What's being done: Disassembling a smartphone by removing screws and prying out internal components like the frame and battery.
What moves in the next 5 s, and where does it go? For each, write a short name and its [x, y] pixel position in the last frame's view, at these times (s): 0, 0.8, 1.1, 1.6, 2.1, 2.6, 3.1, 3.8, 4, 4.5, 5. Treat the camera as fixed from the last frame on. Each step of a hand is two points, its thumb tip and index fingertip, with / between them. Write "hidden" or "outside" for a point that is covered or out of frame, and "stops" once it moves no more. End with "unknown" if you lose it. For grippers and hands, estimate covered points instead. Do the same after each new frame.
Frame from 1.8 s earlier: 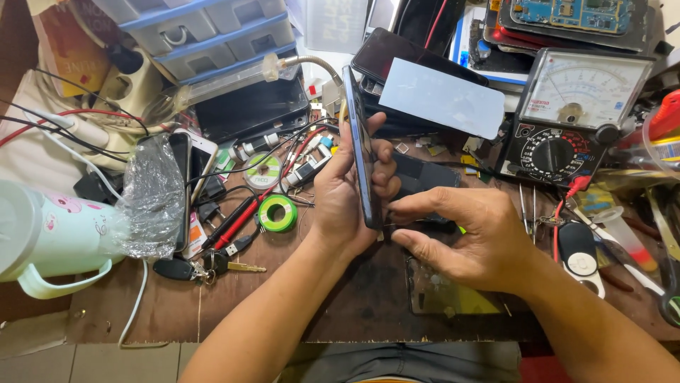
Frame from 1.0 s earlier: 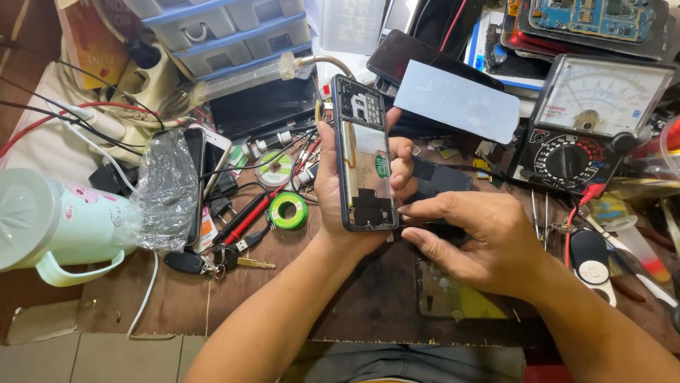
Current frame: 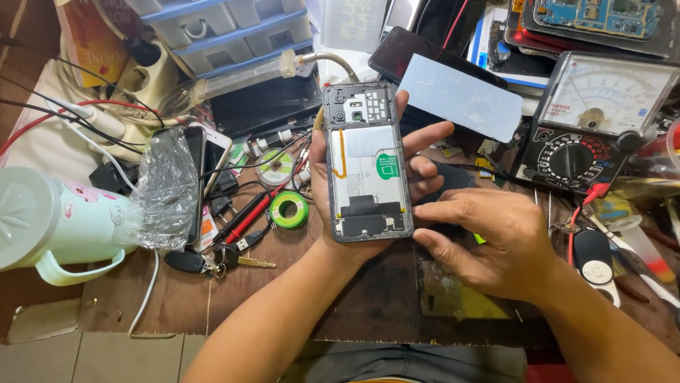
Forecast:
black smartphone with cracked screen and no back cover: [367, 161] [370, 164] [369, 164] [370, 164] [375, 163] [424, 160] [483, 148] [490, 153] [489, 152] stops
left hand: [319, 131]/[404, 96] [323, 136]/[409, 98] [321, 134]/[411, 99] [321, 134]/[412, 100] [329, 138]/[434, 102] [384, 133]/[403, 105] [450, 182]/[442, 142] [456, 184]/[451, 159] [456, 182]/[451, 156] [462, 193]/[460, 152] [464, 193]/[460, 151]
right hand: [417, 232]/[417, 216] [416, 238]/[421, 221] [416, 240]/[421, 225] [416, 240]/[421, 226] [409, 254]/[414, 226] [453, 210]/[462, 213] [546, 108]/[564, 109] [548, 111]/[547, 108] [550, 106]/[542, 109] [533, 118]/[552, 103] [530, 120]/[551, 106]

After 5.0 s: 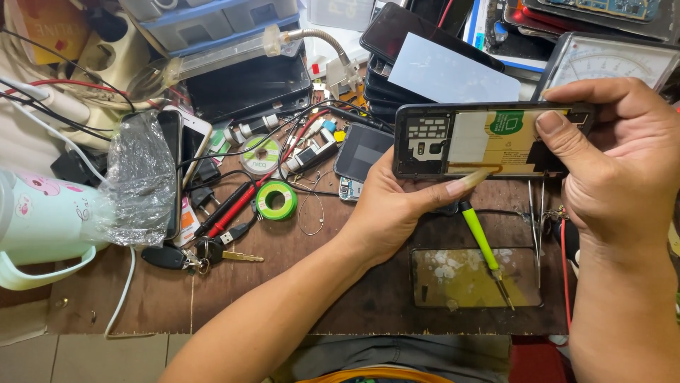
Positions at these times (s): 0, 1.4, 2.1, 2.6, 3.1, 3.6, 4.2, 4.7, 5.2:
black smartphone with cracked screen and no back cover: [491, 140] [491, 140] [432, 195] [403, 193] [403, 155] [400, 159] stops
left hand: [468, 188]/[464, 143] [470, 187]/[471, 145] [445, 156]/[433, 112] [443, 192]/[429, 111] [397, 190]/[426, 106] [398, 196]/[425, 114] [394, 186]/[427, 116] [396, 199]/[424, 116] [402, 203]/[424, 119]
right hand: [536, 110]/[559, 95] [535, 112]/[557, 96] [464, 212]/[461, 154] [474, 170]/[453, 138] [483, 167]/[476, 132] [481, 172]/[469, 123] [478, 179]/[469, 124] [478, 176]/[466, 126] [481, 174]/[462, 126]

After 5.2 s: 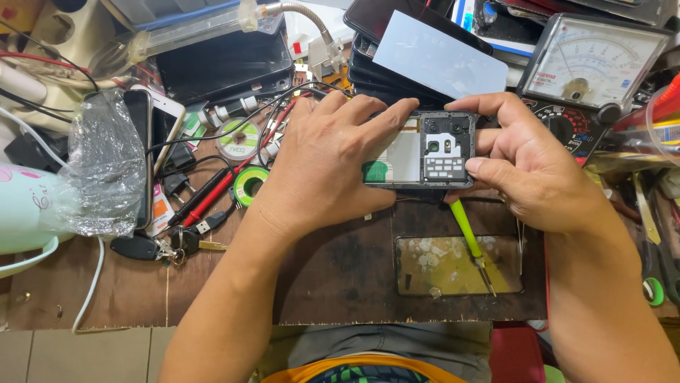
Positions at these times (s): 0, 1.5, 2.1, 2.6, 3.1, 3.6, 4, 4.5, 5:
black smartphone with cracked screen and no back cover: [387, 149] [390, 149] [390, 149] [392, 143] [396, 139] [413, 128] [435, 99] [431, 115] [433, 118]
left hand: [388, 190]/[412, 102] [390, 192]/[415, 102] [391, 192]/[416, 101] [395, 180]/[413, 100] [390, 165]/[416, 92] [416, 171]/[409, 48] [300, 60]/[353, 47] [329, 94]/[358, 74] [333, 98]/[367, 84]
right hand: [469, 160]/[451, 110] [488, 160]/[458, 105] [488, 156]/[458, 104] [468, 159]/[461, 102] [465, 159]/[471, 105] [481, 131]/[493, 89] [507, 115]/[525, 72] [496, 122]/[508, 81] [497, 124]/[508, 83]

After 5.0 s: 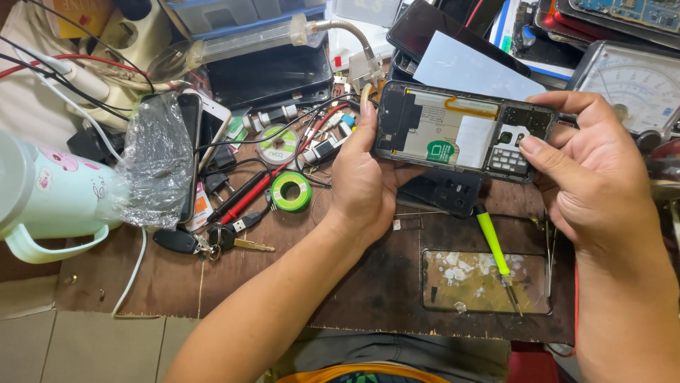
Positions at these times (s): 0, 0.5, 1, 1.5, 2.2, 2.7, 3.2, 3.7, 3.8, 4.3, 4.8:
black smartphone with cracked screen and no back cover: [462, 131] [461, 131] [460, 125] [460, 125] [409, 155] [412, 146] [408, 133] [398, 124] [398, 123] [393, 120] [408, 139]
left hand: [367, 107]/[399, 95] [365, 105]/[400, 92] [341, 98]/[410, 94] [338, 97]/[408, 90] [425, 159]/[401, 83] [410, 120]/[435, 132] [419, 108]/[381, 99] [429, 106]/[386, 87] [428, 107]/[385, 87] [434, 111]/[341, 68] [459, 134]/[401, 78]
right hand: [526, 140]/[539, 101] [524, 141]/[539, 103] [531, 140]/[542, 98] [532, 140]/[542, 98] [512, 160]/[480, 135] [465, 176]/[460, 156] [444, 202]/[446, 161] [458, 193]/[446, 157] [455, 195]/[444, 157] [446, 205]/[440, 166] [439, 203]/[439, 198]

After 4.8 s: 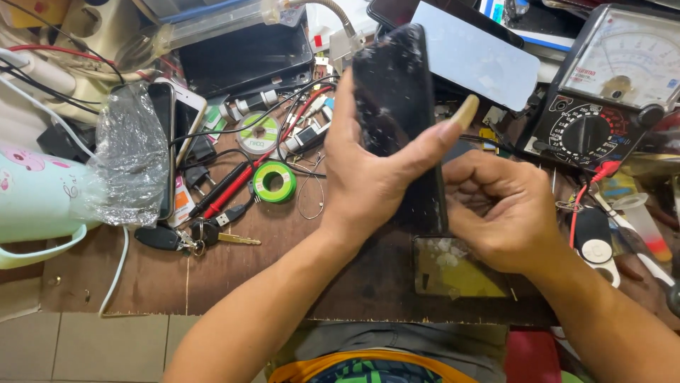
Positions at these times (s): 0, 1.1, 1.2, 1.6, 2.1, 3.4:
black smartphone with cracked screen and no back cover: [398, 130] [375, 121] [374, 122] [371, 119] [370, 122] [430, 119]
left hand: [452, 124]/[388, 62] [385, 79]/[357, 62] [384, 79]/[357, 65] [379, 76]/[338, 70] [370, 82]/[338, 75] [442, 128]/[429, 48]
right hand: [435, 196]/[435, 190] [428, 192]/[425, 142] [426, 189]/[425, 141] [423, 188]/[421, 140] [426, 188]/[425, 150] [520, 105]/[491, 85]

